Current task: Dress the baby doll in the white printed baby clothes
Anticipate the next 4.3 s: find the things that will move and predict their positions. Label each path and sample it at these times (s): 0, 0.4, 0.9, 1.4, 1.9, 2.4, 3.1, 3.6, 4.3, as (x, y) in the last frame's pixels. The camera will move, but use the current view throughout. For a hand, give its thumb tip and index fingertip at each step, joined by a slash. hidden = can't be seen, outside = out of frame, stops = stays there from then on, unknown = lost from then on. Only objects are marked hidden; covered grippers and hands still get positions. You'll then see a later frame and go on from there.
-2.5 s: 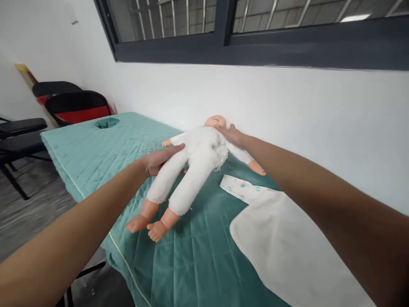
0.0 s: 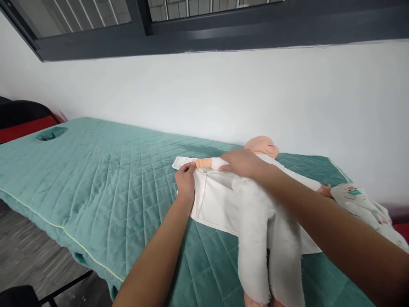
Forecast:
baby doll with white cloth body: (263, 194) (260, 195) (256, 196) (260, 193) (253, 189) (242, 187) (239, 183) stops
white printed baby shirt: (219, 200) (218, 203) (219, 204) (218, 202) (213, 203) (271, 218) (241, 186) (231, 183) (230, 188)
left hand: (195, 164)/(196, 164) (202, 166)/(205, 167) (209, 168)/(211, 171) (205, 169)/(204, 170) (214, 164)/(212, 168) (238, 151)/(235, 160) (244, 217)/(253, 205) (213, 206)/(219, 203) (213, 199)/(214, 188)
right hand: (220, 167)/(227, 167) (221, 170)/(224, 168) (217, 169)/(219, 165) (287, 172)/(289, 169) (286, 170)/(284, 165) (272, 176)/(266, 165) (259, 182)/(261, 165) (257, 180)/(258, 164) (259, 182)/(257, 168)

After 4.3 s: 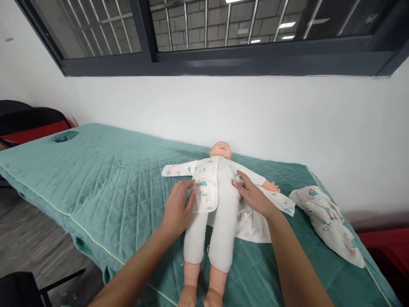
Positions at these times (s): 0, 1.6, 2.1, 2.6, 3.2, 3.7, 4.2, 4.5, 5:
baby doll with white cloth body: (219, 184) (217, 176) (216, 177) (213, 175) (212, 175) (213, 174) (217, 186) (211, 191) (211, 191)
white printed baby shirt: (208, 184) (248, 201) (253, 199) (259, 196) (260, 196) (262, 196) (232, 184) (214, 182) (215, 177)
left hand: (194, 191)/(196, 184) (257, 182)/(260, 178) (255, 185)/(255, 184) (252, 183)/(252, 183) (253, 181)/(250, 182) (250, 180)/(250, 180) (230, 172)/(230, 171) (225, 160)/(224, 160) (216, 157)/(216, 158)
right hand: (234, 181)/(237, 170) (286, 181)/(289, 187) unknown

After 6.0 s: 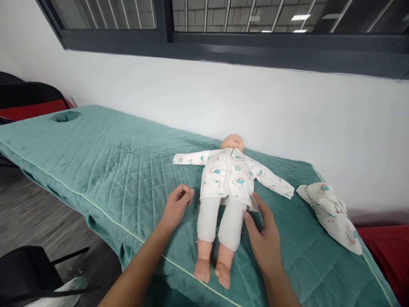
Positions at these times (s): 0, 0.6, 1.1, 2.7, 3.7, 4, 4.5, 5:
left hand: (192, 189)/(188, 198) (196, 196)/(197, 192) (204, 200)/(207, 185) (196, 194)/(199, 191) (210, 155)/(219, 157) (189, 151)/(192, 150) (179, 153)/(184, 151) (174, 154)/(181, 153)
right hand: (247, 211)/(254, 195) (248, 207)/(251, 204) (250, 204)/(248, 207) (266, 181)/(253, 182) unknown

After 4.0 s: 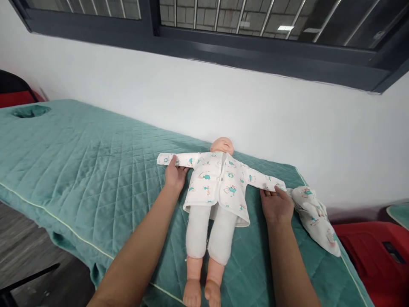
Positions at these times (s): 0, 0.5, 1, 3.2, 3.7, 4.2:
baby doll with white cloth body: (217, 188) (217, 188) (217, 188) (218, 188) (227, 179) (228, 179)
white printed baby shirt: (219, 181) (218, 182) (218, 182) (218, 180) (228, 173) (229, 174)
left hand: (175, 155)/(180, 153) (165, 157)/(171, 154) (159, 158)/(167, 156) (200, 169)/(209, 172) (213, 159)/(220, 161) (209, 169)/(208, 163)
right hand: (275, 187)/(279, 184) (270, 188)/(279, 183) (270, 187)/(278, 184) (242, 179)/(237, 174) unknown

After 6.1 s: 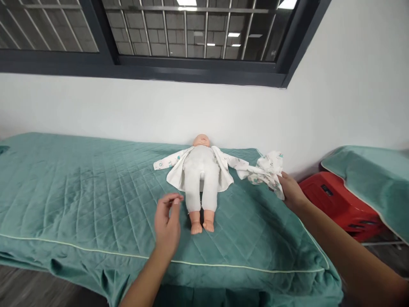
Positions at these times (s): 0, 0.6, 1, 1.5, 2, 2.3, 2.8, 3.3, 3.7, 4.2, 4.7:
white printed baby pants: (266, 171) (200, 195) (171, 166) hidden (198, 214) (162, 211) (202, 222) (195, 214) (150, 238) (146, 246) (173, 206)
left hand: (178, 198)/(179, 195) (177, 184)/(177, 178) (110, 144)/(121, 142) (225, 221)/(213, 190) (203, 175)/(207, 162) (194, 148)/(194, 136) (201, 184)/(225, 175) (185, 176)/(187, 170) (164, 129)/(181, 114) (168, 170)/(178, 156) (180, 146)/(193, 158)
right hand: (271, 173)/(274, 175) (221, 184)/(217, 185) (250, 121)/(236, 133) unknown

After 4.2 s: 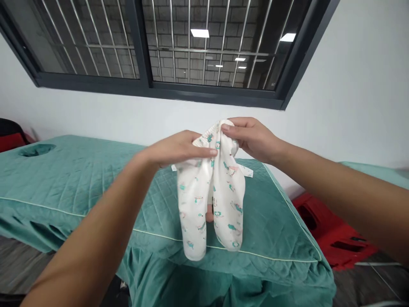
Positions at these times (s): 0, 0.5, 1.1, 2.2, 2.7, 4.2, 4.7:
white printed baby pants: (211, 183) (204, 187) (204, 198) (218, 211) (216, 217) (222, 190) (214, 190)
left hand: (214, 156)/(215, 152) (208, 149)/(214, 158) (211, 171)/(216, 173) (225, 197)/(221, 198) (223, 208)/(222, 205) (229, 168)/(224, 173) (222, 164)/(217, 169)
right hand: (221, 126)/(222, 139) (208, 165)/(208, 170) (210, 182)/(206, 183) (224, 203)/(220, 204) (225, 210)/(222, 207) (232, 173)/(231, 169) (229, 173)/(226, 173)

